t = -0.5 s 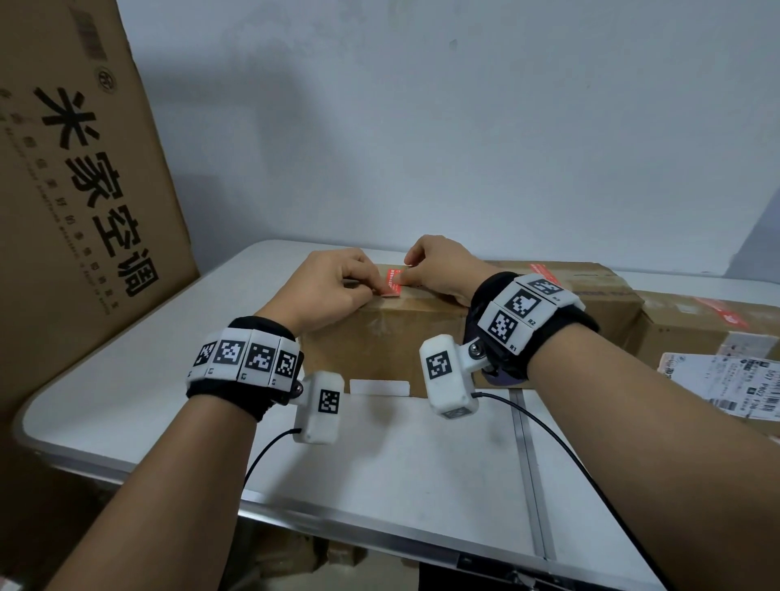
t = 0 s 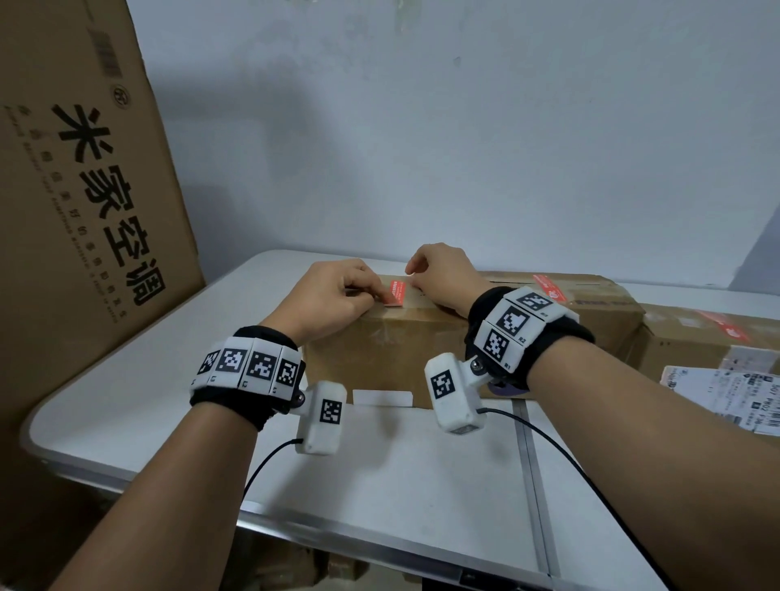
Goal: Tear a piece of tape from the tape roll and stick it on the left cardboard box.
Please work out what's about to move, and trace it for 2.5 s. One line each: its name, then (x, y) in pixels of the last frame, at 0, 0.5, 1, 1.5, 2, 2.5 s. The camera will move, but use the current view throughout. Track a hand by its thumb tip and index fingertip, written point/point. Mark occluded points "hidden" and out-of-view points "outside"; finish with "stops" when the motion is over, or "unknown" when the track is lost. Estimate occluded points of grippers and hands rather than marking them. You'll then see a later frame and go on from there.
left hand: (367, 298)/(391, 300) (358, 289)/(378, 287) stops
right hand: (421, 275)/(408, 274) (412, 287)/(389, 290) (419, 288)/(403, 283) (417, 300)/(389, 300) (415, 301)/(385, 298) (422, 313)/(393, 324)

